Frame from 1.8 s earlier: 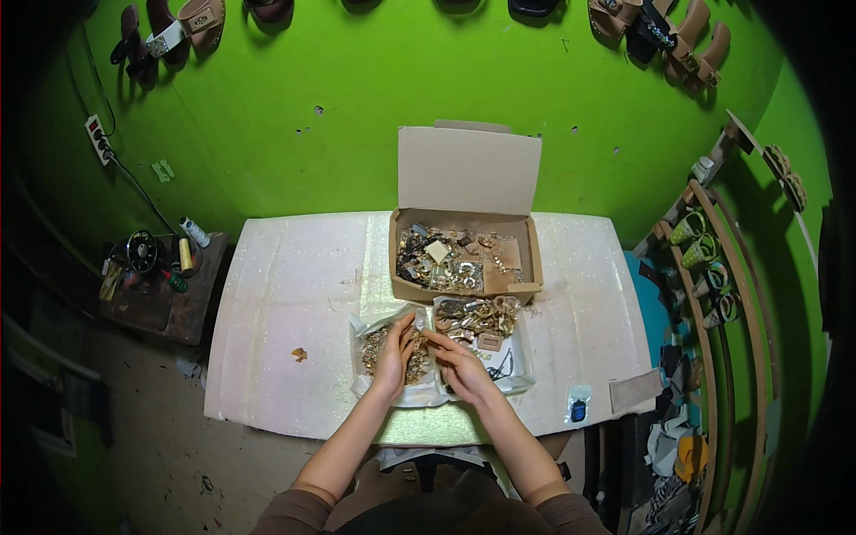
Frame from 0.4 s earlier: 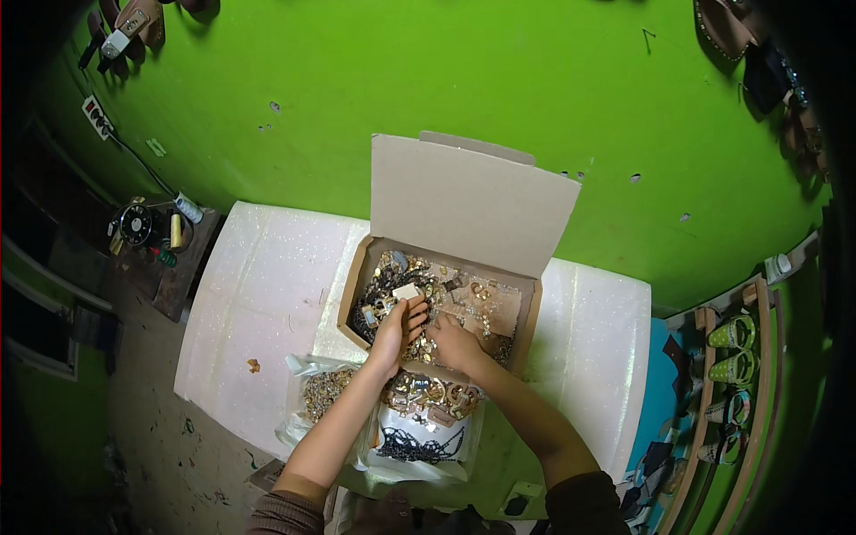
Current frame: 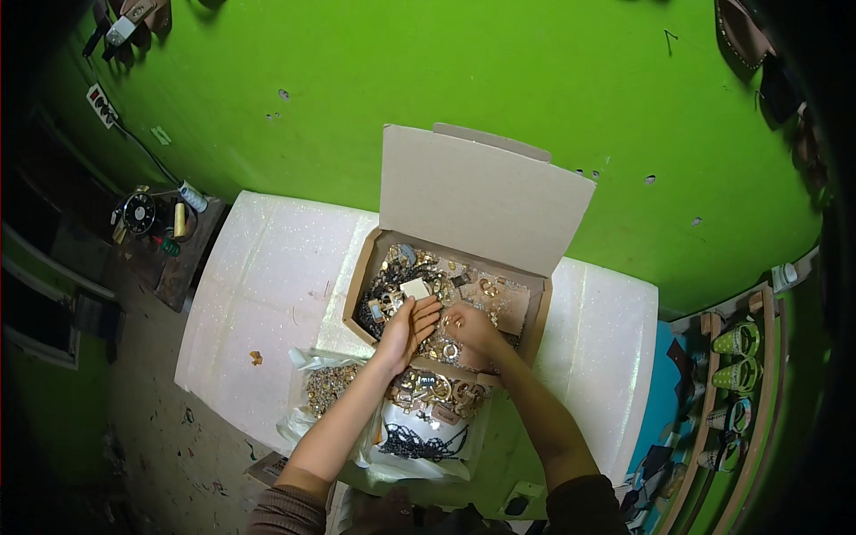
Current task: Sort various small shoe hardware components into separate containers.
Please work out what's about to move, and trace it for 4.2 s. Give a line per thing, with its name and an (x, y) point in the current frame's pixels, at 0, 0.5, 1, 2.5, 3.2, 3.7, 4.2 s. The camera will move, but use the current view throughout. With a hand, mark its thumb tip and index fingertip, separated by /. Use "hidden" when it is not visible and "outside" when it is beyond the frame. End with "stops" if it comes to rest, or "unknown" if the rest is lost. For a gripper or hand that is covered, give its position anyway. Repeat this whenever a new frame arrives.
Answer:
handful of small gold hardware: hidden hidden hidden (409, 316) (431, 323) (378, 370) (313, 397)
round gold ring ornament: (456, 321) (413, 307) (412, 310) (405, 311) hidden hidden hidden
left hand: (411, 296)/(434, 296) (400, 292)/(419, 286) (399, 294)/(419, 288) (396, 290)/(415, 280) (418, 301)/(440, 288) (367, 344)/(385, 334) (308, 375)/(321, 373)
right hand: (445, 329)/(443, 313) (448, 322)/(441, 301) (442, 355)/(436, 344) (439, 356)/(437, 342) (452, 304)/(441, 300) (394, 356)/(386, 345) (314, 386)/(310, 379)

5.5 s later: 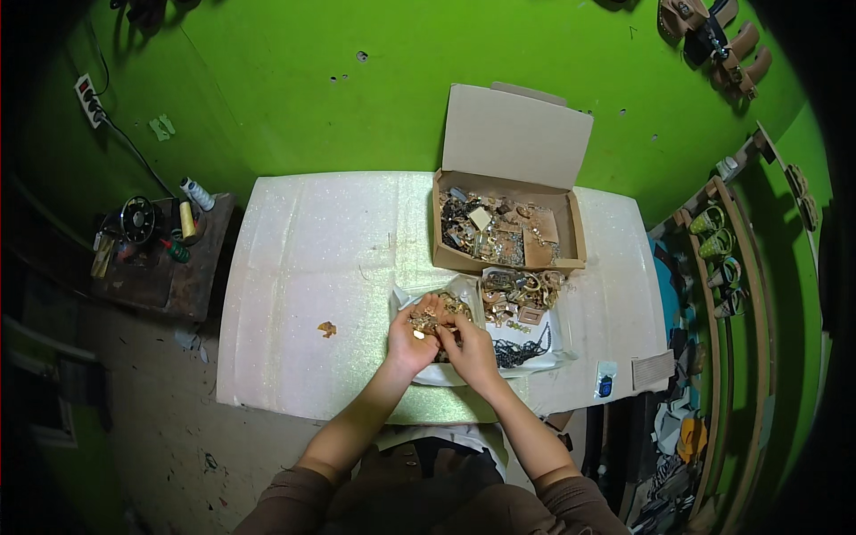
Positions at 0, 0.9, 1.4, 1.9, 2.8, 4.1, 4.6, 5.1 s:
handful of small gold hardware: (424, 324) (438, 342) (442, 346) (438, 346) (426, 343) (429, 339) (433, 335) (463, 345)
round gold ring ornament: hidden hidden hidden hidden hidden (445, 329) (511, 318) hidden
small gold chain ornament: (443, 325) (501, 326) (487, 325) (481, 316) hidden hidden hidden hidden
left hand: (413, 305)/(429, 296) (427, 330)/(435, 320) (427, 335)/(435, 322) (422, 335)/(431, 320) (421, 320)/(437, 307) (429, 317)/(445, 308) (433, 317)/(444, 308) (459, 324)/(474, 314)
right hand: (441, 330)/(445, 322) (509, 326)/(501, 324) (496, 332)/(491, 332) (488, 330)/(483, 328) (441, 336)/(440, 330) (457, 331)/(452, 316) (526, 316)/(523, 308) (503, 329)/(497, 321)

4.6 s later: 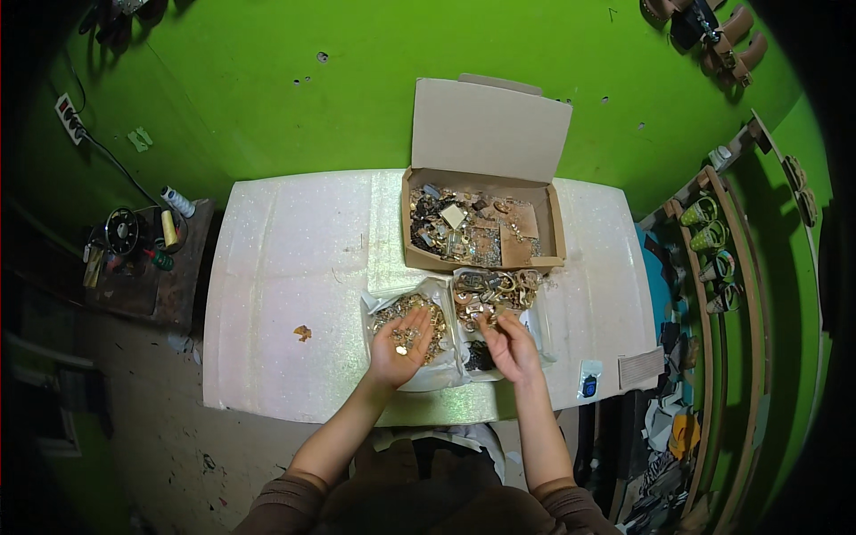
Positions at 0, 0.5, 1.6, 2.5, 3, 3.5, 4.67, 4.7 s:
handful of small gold hardware: (404, 338) (436, 347) (429, 351) (412, 345) (393, 336) (390, 338) (395, 337) (397, 335)
left hand: (403, 320)/(415, 310) (431, 326)/(447, 315) (420, 333)/(432, 318) (405, 325)/(424, 308) (387, 319)/(408, 304) (381, 319)/(401, 306) (391, 320)/(415, 309) (391, 319)/(414, 309)
right hand: (500, 318)/(497, 309) (475, 332)/(469, 323) (471, 328)/(471, 314) (424, 359)/(424, 347) (405, 350)/(407, 345) (419, 329)/(415, 322) (403, 345)/(407, 337) (405, 344)/(408, 336)

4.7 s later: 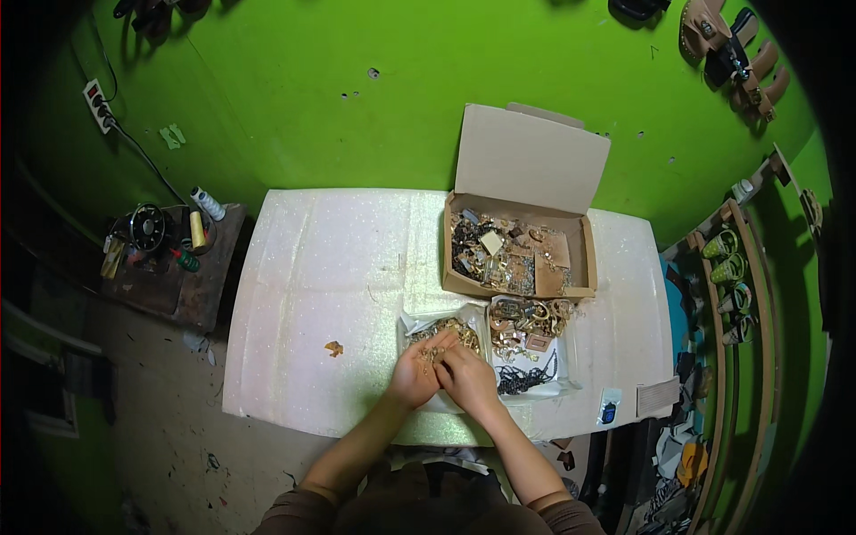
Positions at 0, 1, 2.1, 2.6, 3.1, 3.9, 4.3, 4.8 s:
left hand: (426, 340)/(449, 330) (422, 344)/(445, 335) (423, 335)/(445, 330) (415, 326)/(438, 322) (419, 334)/(440, 330) (410, 331)/(435, 327) (420, 329)/(433, 330) (437, 335)/(450, 330)
right hand: (440, 365)/(444, 358) (445, 358)/(445, 349) (451, 349)/(456, 339) (456, 339)/(455, 333) (459, 345)/(458, 341) (474, 354)/(468, 351) (478, 352)/(472, 348) (473, 351)/(469, 336)

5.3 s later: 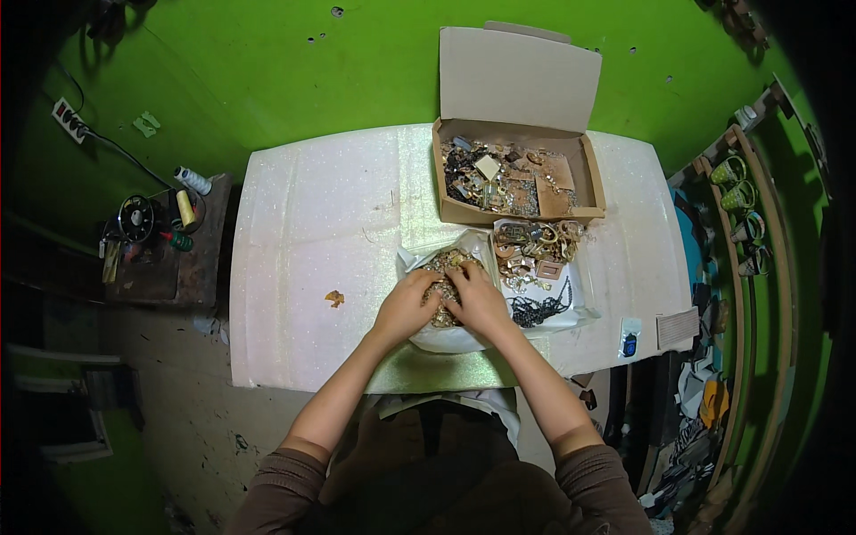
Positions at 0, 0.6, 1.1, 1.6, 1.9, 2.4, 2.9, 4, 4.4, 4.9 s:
left hand: (437, 292)/(438, 275) (438, 301)/(442, 281) (444, 300)/(445, 285) (438, 292)/(435, 272) (444, 293)/(440, 273) (441, 303)/(434, 290) (449, 322)/(446, 309) (439, 287)/(429, 267) (439, 299)/(431, 281) (463, 289)/(462, 265)
right hand: (454, 297)/(453, 271) (454, 304)/(447, 290) (467, 287)/(454, 276) (462, 274)/(456, 263) (458, 284)/(453, 271) (467, 298)/(462, 294) (468, 315)/(458, 310) (464, 288)/(452, 270) (465, 294)/(457, 281) (499, 287)/(483, 270)

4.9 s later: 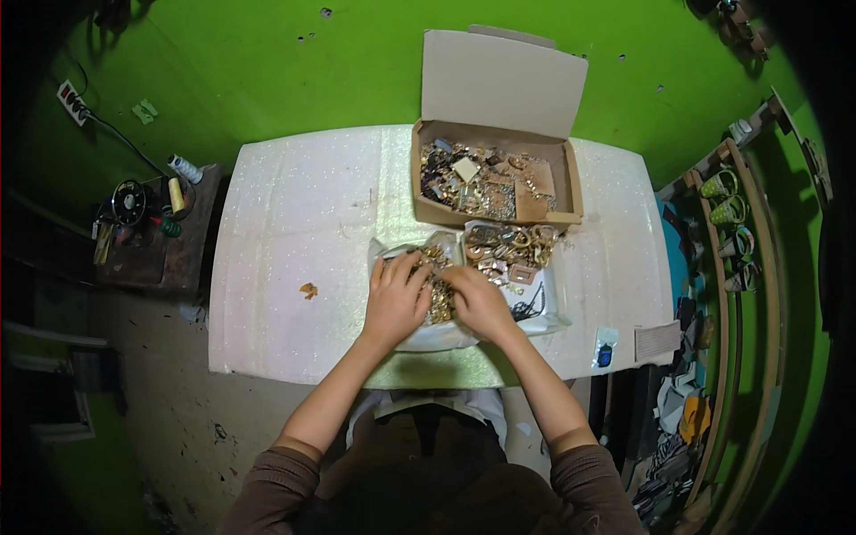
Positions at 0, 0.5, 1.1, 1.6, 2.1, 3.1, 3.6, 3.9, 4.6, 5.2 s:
cream square buckle: (465, 169) (465, 169) (457, 175) (464, 175) (523, 149) hidden hidden hidden hidden hidden
tangled bundle of black cords: (437, 169) (437, 169) (437, 169) (446, 163) (481, 157) (493, 142) (461, 176) (485, 151) (470, 179) (519, 109)
left hand: (427, 288)/(428, 264) (476, 216)/(471, 201) (451, 180)/(448, 168) (443, 185)/(444, 167) (439, 186)/(439, 168) (439, 187)/(435, 165) (441, 184)/(437, 166) stops
right hand: (464, 288)/(448, 270) (544, 209)/(533, 200) (456, 191)/(452, 168) (457, 190)/(456, 174) (523, 169)/(514, 153) (514, 145)/(509, 135) (478, 177)/(467, 164) (492, 141)/(489, 139) (490, 176)/(477, 162) (529, 100)/(516, 87)

